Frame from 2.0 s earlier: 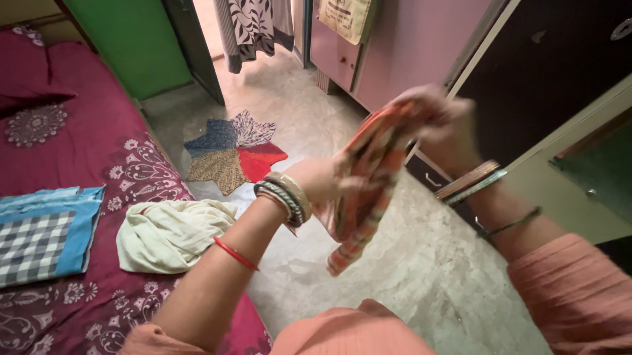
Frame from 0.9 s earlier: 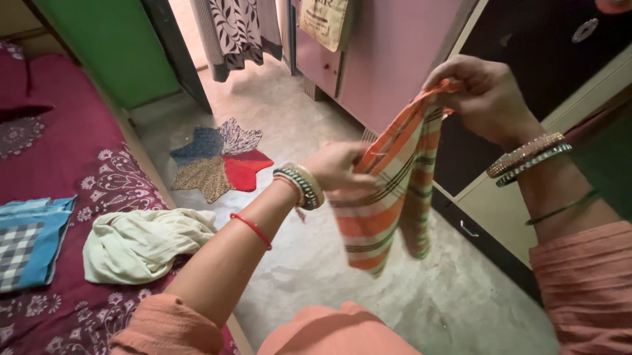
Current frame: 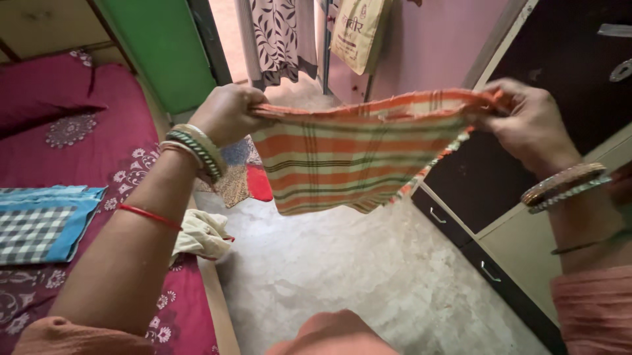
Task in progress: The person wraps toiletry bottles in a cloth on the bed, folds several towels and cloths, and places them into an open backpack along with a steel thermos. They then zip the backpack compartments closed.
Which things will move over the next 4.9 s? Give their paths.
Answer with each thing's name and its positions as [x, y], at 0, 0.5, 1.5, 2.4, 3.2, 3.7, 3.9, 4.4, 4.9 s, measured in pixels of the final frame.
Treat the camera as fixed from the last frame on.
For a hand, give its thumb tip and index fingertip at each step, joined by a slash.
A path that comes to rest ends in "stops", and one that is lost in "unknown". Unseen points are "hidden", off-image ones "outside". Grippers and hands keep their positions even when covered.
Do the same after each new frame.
orange plaid fringed towel: [355, 153] [348, 197] [359, 194] [378, 186] [337, 147] [381, 142] [381, 151] [402, 174] [368, 199]
left hand: [271, 119]/[264, 114] [291, 99]/[294, 96] [368, 139]/[380, 117] [389, 182]/[363, 120] [318, 214]/[315, 203] [300, 247]/[301, 236] [269, 230]/[272, 228] [252, 252]/[254, 244] [314, 163]/[310, 155]
right hand: [474, 116]/[476, 104] [442, 111]/[450, 111] [388, 136]/[387, 99] [394, 120]/[384, 109] [396, 84]/[385, 49] unknown

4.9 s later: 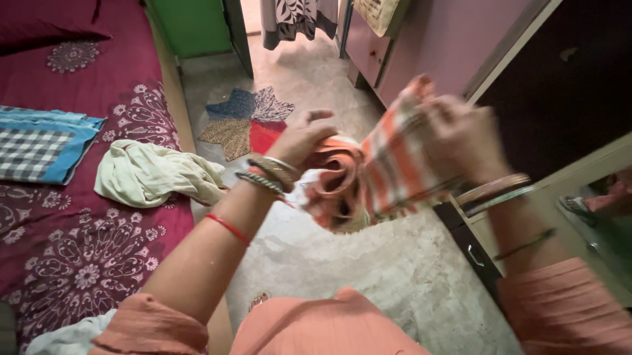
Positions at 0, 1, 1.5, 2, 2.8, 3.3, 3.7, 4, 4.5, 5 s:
orange plaid fringed towel: [380, 173] [399, 120] [388, 165] [343, 151] [184, 227] outside outside outside outside outside
left hand: [329, 128]/[326, 118] [287, 161]/[304, 167] [291, 146]/[332, 147] [342, 150]/[339, 128] [199, 233]/[182, 198] outside outside outside outside outside
right hand: [429, 109]/[430, 110] [493, 101]/[474, 79] [473, 128]/[454, 132] [368, 169]/[359, 139] [201, 243]/[215, 189] outside outside outside outside outside

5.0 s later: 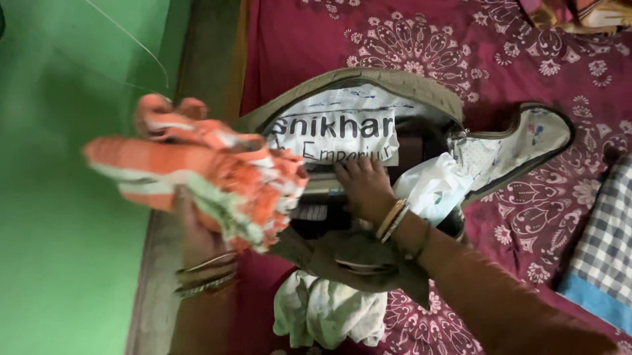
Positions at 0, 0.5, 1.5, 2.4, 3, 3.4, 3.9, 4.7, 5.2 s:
orange plaid fringed towel: [212, 173] [295, 160] [341, 200] [417, 173] stops
blue-bordered checkered and leaf-print cloth: [604, 251] [604, 251] [604, 251] [604, 251] [604, 251] outside outside [576, 312] [518, 299]
steel thermos: [324, 185] [404, 118] [499, 159] outside [529, 258] [523, 259] [543, 257] stops
left hand: [180, 187]/[201, 169] [276, 170]/[256, 137] [350, 184]/[359, 156] [417, 174]/[413, 152] [549, 291]/[544, 271] [540, 286]/[530, 270] [585, 263]/[549, 257] [525, 309]/[518, 294] [498, 298]/[493, 292]
right hand: [346, 205]/[339, 166] [413, 194]/[433, 140] [440, 213]/[463, 173] [590, 212]/outside [526, 260]/[520, 260] [618, 282]/[598, 281] outside [577, 341]/[567, 330] [519, 312]/[543, 324]

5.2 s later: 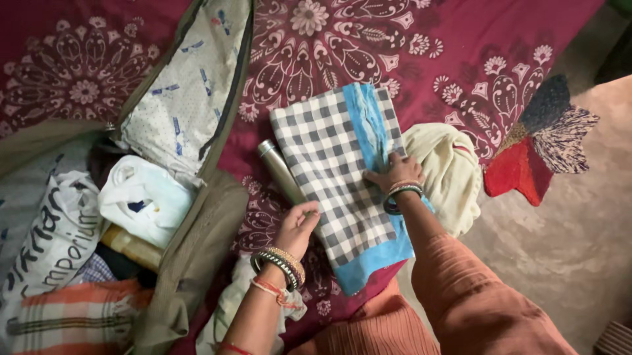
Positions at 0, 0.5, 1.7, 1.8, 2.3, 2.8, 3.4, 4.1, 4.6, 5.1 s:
blue-bordered checkered and leaf-print cloth: [341, 182] [312, 182] [353, 200] [431, 221] outside outside outside outside outside outside
left hand: [317, 213]/[318, 205] [292, 199]/[284, 191] [246, 270]/[225, 244] [265, 268]/[223, 230] outside outside unknown
right hand: [365, 175]/[391, 156] [306, 245]/[292, 217] [545, 290]/[552, 275] outside outside unknown

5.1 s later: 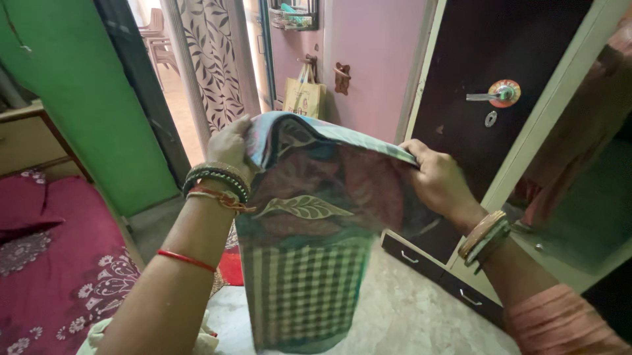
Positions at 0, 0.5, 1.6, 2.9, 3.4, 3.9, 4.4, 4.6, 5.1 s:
blue-bordered checkered and leaf-print cloth: [316, 222] [328, 229] [329, 247] [335, 244] [330, 286] [331, 276] [334, 265] [340, 241] [326, 236]
left hand: [246, 116]/[256, 119] [331, 184]/[337, 160] [319, 178]/[323, 181] [263, 186]/[284, 186] [291, 197]/[317, 196] [328, 195]/[306, 165] [318, 216]/[306, 204] [275, 215]/[262, 201] [225, 177]/[216, 172]
right hand: [399, 158]/[401, 152] [374, 132]/[374, 123] [337, 173]/[322, 179] [404, 153]/[391, 156] [312, 213]/[315, 194] [346, 187]/[337, 179] [365, 168]/[367, 169] [405, 139]/[407, 139] [421, 145]/[423, 138]

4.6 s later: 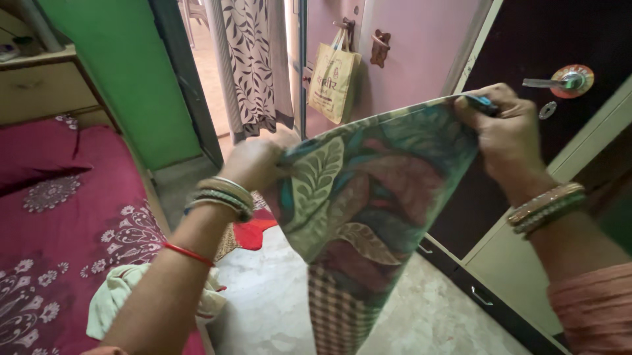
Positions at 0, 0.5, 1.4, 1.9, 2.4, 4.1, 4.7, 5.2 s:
blue-bordered checkered and leaf-print cloth: [365, 207] [352, 200] [316, 214] [335, 226] [333, 199] [387, 206] [305, 252] [316, 212]
left hand: [300, 173]/[287, 158] [252, 127]/[243, 122] [194, 85]/[201, 85] [236, 123]/[227, 120] [333, 110]/[324, 108] [296, 180]/[297, 178] [328, 167]/[322, 164] [261, 140]/[252, 138]
right hand: [454, 104]/[455, 105] [470, 113]/[473, 106] [464, 99]/[458, 96] [429, 137]/[431, 143] [346, 130]/[335, 109] [529, 17]/[522, 24] [341, 209]/[335, 186] [432, 176]/[418, 171]

